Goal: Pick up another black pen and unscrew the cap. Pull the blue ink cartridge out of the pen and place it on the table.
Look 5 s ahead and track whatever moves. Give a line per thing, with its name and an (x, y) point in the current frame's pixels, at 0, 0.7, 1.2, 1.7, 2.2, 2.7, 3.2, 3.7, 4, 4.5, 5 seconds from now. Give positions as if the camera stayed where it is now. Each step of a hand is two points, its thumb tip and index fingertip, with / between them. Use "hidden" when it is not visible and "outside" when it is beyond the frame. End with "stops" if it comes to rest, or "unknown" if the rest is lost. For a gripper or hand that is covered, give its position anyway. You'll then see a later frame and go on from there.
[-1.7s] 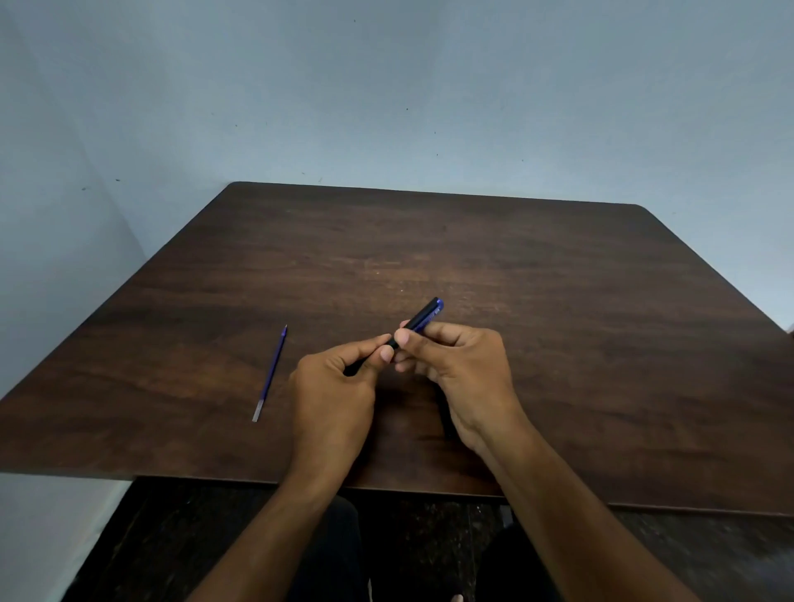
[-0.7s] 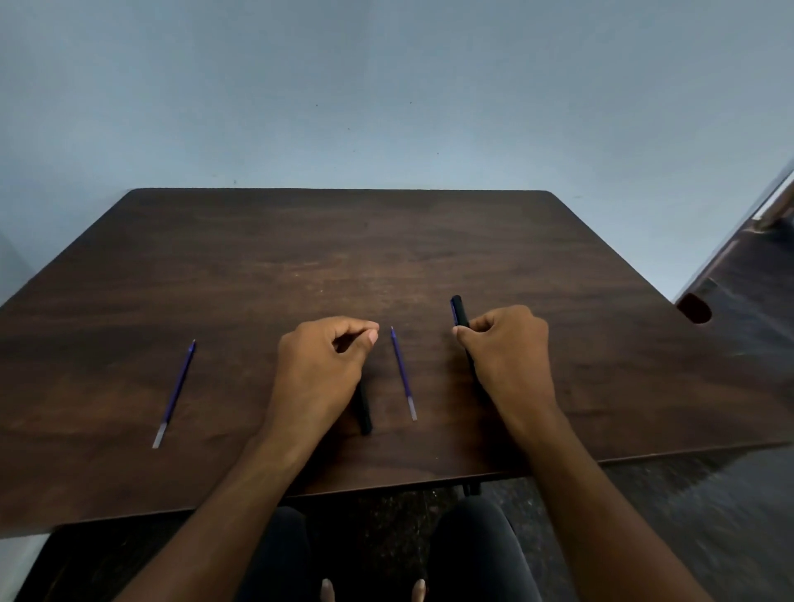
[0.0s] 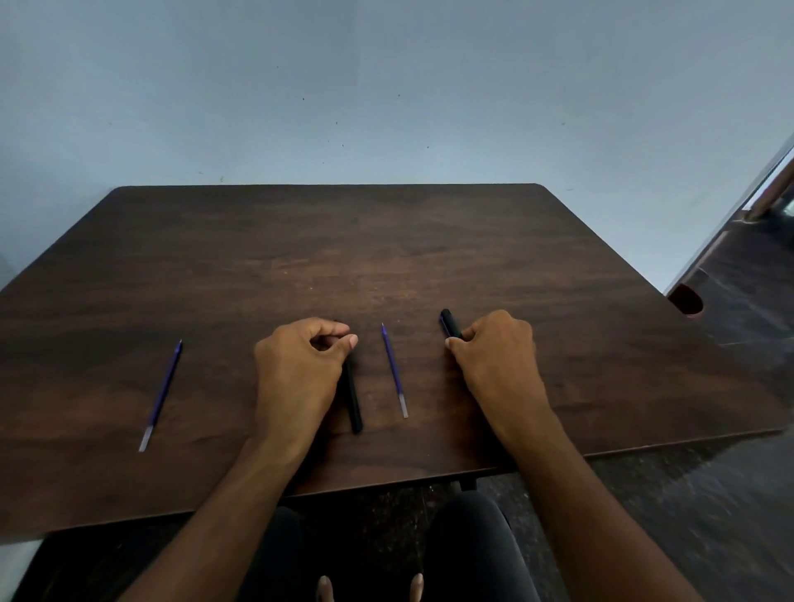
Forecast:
black capped pen with blue clip: (469, 357) (451, 365) stops
black pen barrel: (351, 393) (351, 393) (343, 355) (343, 357) (374, 339) (381, 342) (384, 331) (430, 312) (424, 319) (411, 329) (407, 333)
black pen cap with blue clip: (337, 337) (337, 337) (335, 332) (317, 328) (317, 325) (316, 338) (318, 332) (239, 308) (280, 322) (306, 339) (308, 344)
black and blue pen tip section: hidden hidden hidden hidden hidden hidden hidden (378, 311) (370, 320) (360, 325) (354, 326)
left hand: (355, 333)/(348, 324) (315, 334)/(315, 328) (313, 331)/(314, 327) (311, 322)/(315, 321) (305, 322)/(310, 324) (321, 336)/(325, 331) (324, 327)/(325, 320) (251, 310)/(253, 300) (288, 319)/(286, 307) (317, 344)/(316, 327) (318, 345)/(318, 328)
right hand: (445, 337)/(459, 349) (329, 341)/(356, 350) (330, 345)/(354, 354) (326, 345)/(342, 350) (344, 337)/(338, 329) (349, 340)/(353, 353) (352, 328)/(358, 339) (394, 313)/(402, 325) (392, 319)/(397, 333) (380, 328)/(383, 344) (374, 330)/(381, 353)

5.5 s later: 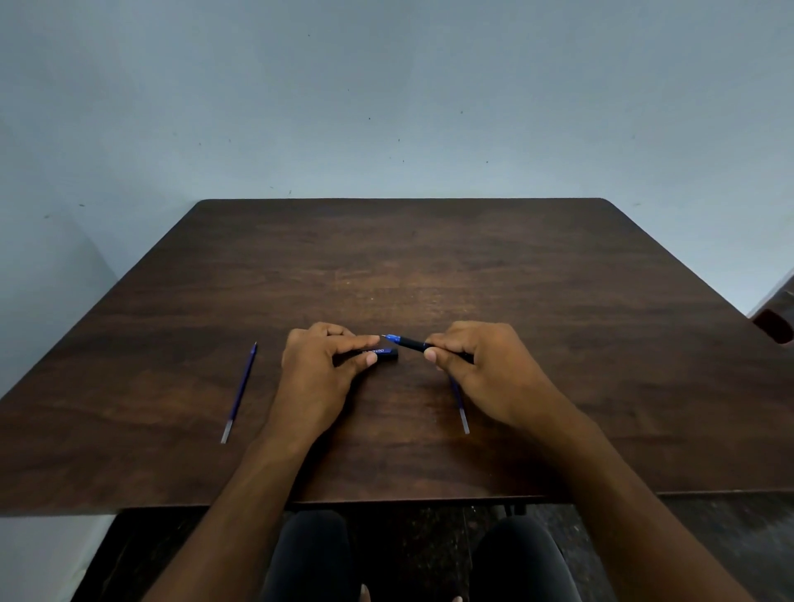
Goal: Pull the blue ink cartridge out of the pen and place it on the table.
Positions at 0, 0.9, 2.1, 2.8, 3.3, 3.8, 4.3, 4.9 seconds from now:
black pen barrel: (463, 355) (439, 366) stops
black and blue pen tip section: (407, 343) (393, 353) (376, 343) (379, 345) (380, 343) (385, 339) (379, 342) (378, 341)
left hand: (372, 354)/(375, 330) (383, 353)/(385, 346) (378, 345)/(384, 335) (381, 346)/(385, 333) (383, 354)/(386, 323) (386, 352)/(388, 321) (379, 332)/(378, 353) (381, 341)/(383, 349)
right hand: (427, 349)/(419, 349) (411, 355)/(414, 368) (400, 352)/(395, 353) (401, 355)/(397, 350) (404, 358)/(398, 348) (407, 357)/(401, 344) (401, 356)/(395, 342) (400, 357)/(394, 342)

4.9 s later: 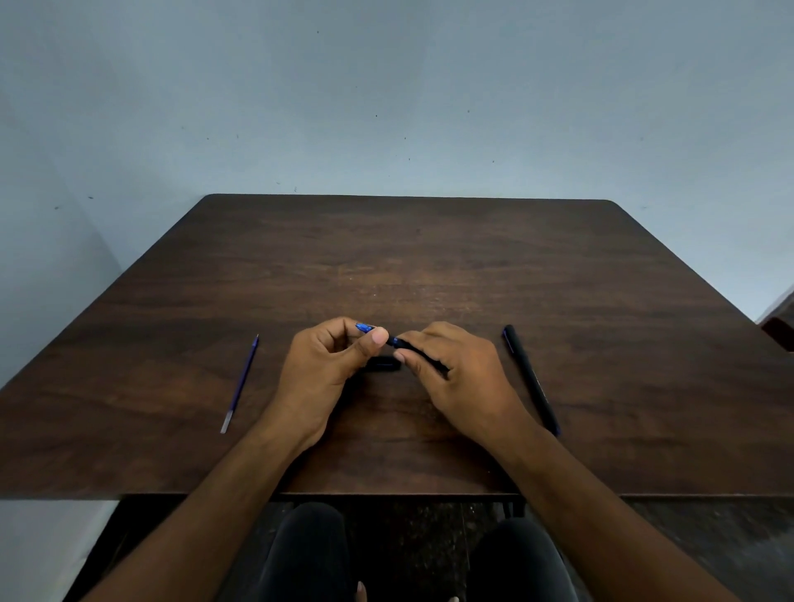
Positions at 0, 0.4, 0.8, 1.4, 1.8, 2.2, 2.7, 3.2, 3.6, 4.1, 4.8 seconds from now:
black and blue pen tip section: (378, 335) (377, 336) (383, 334) (376, 334) (374, 333) (373, 330) (345, 316) (365, 339) (386, 381) stops
blue ink cartridge: hidden hidden hidden hidden hidden hidden (403, 344) (414, 337) (412, 337) (409, 341) (385, 333)
left hand: (382, 334)/(384, 343) (380, 339)/(385, 329) (387, 349)/(386, 310) (379, 327)/(379, 338) (377, 328)/(377, 337) (376, 327)/(377, 326) (344, 310)/(349, 303) (380, 341)/(382, 331) (402, 394)/(396, 361) (397, 376)/(390, 349) (357, 314)/(364, 320)
right hand: (401, 352)/(395, 337) (401, 352)/(395, 337) (405, 351)/(400, 334) (405, 353)/(400, 332) (400, 353)/(399, 324) (410, 348)/(402, 336) (410, 348)/(404, 334) (419, 341)/(415, 330) (418, 342)/(414, 328) (414, 346)/(410, 331) (400, 360)/(401, 327)

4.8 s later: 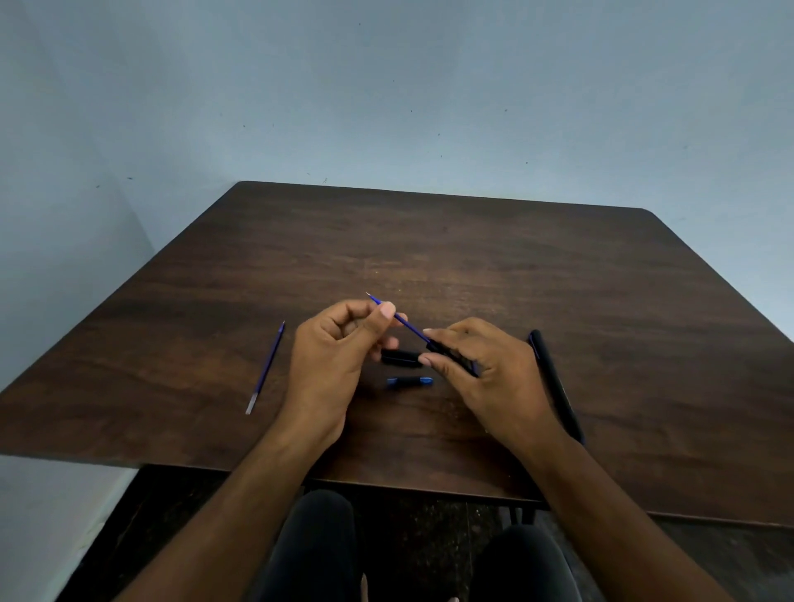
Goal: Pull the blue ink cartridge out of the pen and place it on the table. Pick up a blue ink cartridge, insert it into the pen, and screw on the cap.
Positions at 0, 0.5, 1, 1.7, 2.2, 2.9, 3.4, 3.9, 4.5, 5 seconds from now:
black pen barrel: (464, 362) (460, 364) (460, 362) (458, 364) (459, 366) (460, 361) (435, 348) (413, 347) (403, 342) (403, 346)
blue ink cartridge: (414, 330) (338, 310) (280, 369) (287, 351) (283, 358) (277, 367) stops
blue ink cartridge: hidden hidden hidden hidden hidden (481, 384) (481, 384) (480, 382) (481, 381) (489, 318)
left hand: (385, 309)/(391, 315) (327, 271)/(328, 270) (301, 322)/(294, 330) (305, 327)/(294, 337) (373, 330)/(364, 331) (461, 357)/(450, 331) (442, 354)/(439, 338) (416, 352)/(418, 324) (406, 348)/(410, 329) (404, 350)/(410, 334)
right hand: (424, 358)/(426, 325) (423, 358)/(423, 330) (424, 358)/(423, 331) (424, 359)/(422, 332) (422, 359)/(423, 329) (467, 311)/(470, 304) (484, 301)/(479, 329) (466, 365)/(495, 362) (457, 367)/(486, 364) (497, 303)/(494, 317)

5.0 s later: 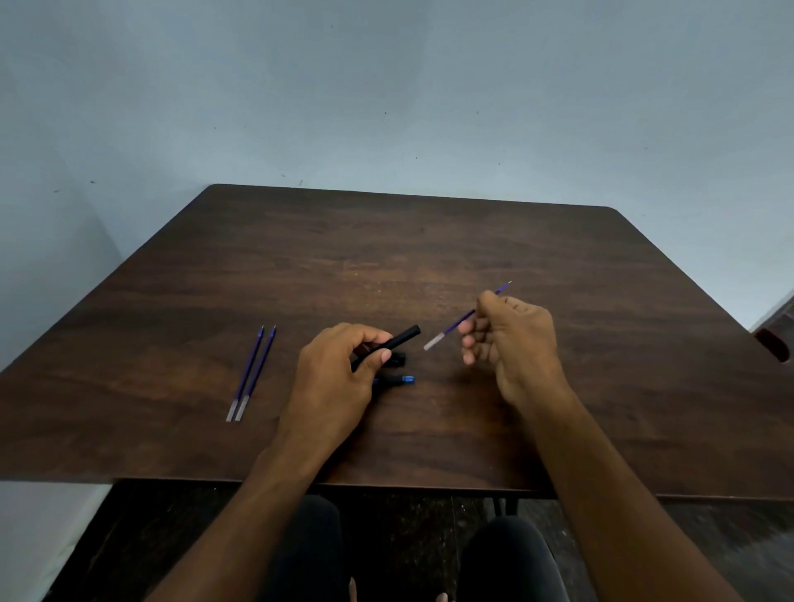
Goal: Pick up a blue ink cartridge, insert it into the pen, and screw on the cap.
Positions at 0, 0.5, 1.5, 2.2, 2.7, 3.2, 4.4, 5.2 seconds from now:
black pen barrel: (385, 348) (384, 350) (384, 346) (377, 343) (366, 339) (362, 342) (339, 334) (356, 339)
black and blue pen tip section: (393, 380) (393, 380) (393, 380) (393, 380) (393, 380) (393, 380) (398, 360) (460, 312)
blue ink cartridge: (468, 317) (471, 303) (432, 319) (414, 322) (404, 323) (399, 325) (373, 313) (391, 324)
left hand: (385, 351)/(390, 335) (384, 355)/(392, 339) (383, 354)/(387, 334) (377, 349)/(380, 330) (366, 345)/(371, 320) (375, 344)/(375, 316) (350, 330)/(350, 312) (364, 340)/(367, 321)
right hand: (475, 302)/(472, 315) (480, 297)/(473, 304) (439, 314)/(437, 323) (440, 304)/(437, 307) (429, 311)/(426, 318) (427, 311)/(423, 316) (399, 366)/(393, 349) (440, 314)/(435, 307)

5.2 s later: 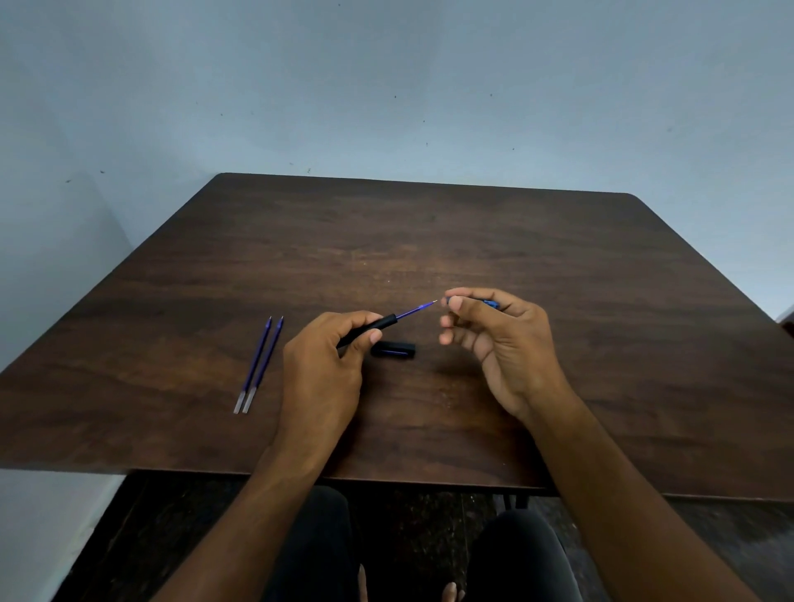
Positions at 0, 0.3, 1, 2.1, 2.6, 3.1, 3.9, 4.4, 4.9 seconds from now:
black and blue pen tip section: (473, 303) (469, 306) (456, 317) (430, 330) (421, 319) (424, 326) stops
left hand: (373, 332)/(376, 312) (375, 335)/(378, 313) (378, 338)/(385, 315) (384, 342)/(394, 321) (377, 339)/(382, 313) stops
right hand: (451, 305)/(446, 297) (448, 312)/(440, 304) (436, 324)/(427, 315) (408, 325)/(409, 341) (429, 320)/(428, 305) (435, 303)/(441, 337) (434, 299)/(442, 345) (431, 308)/(437, 338) (429, 312)/(431, 334)

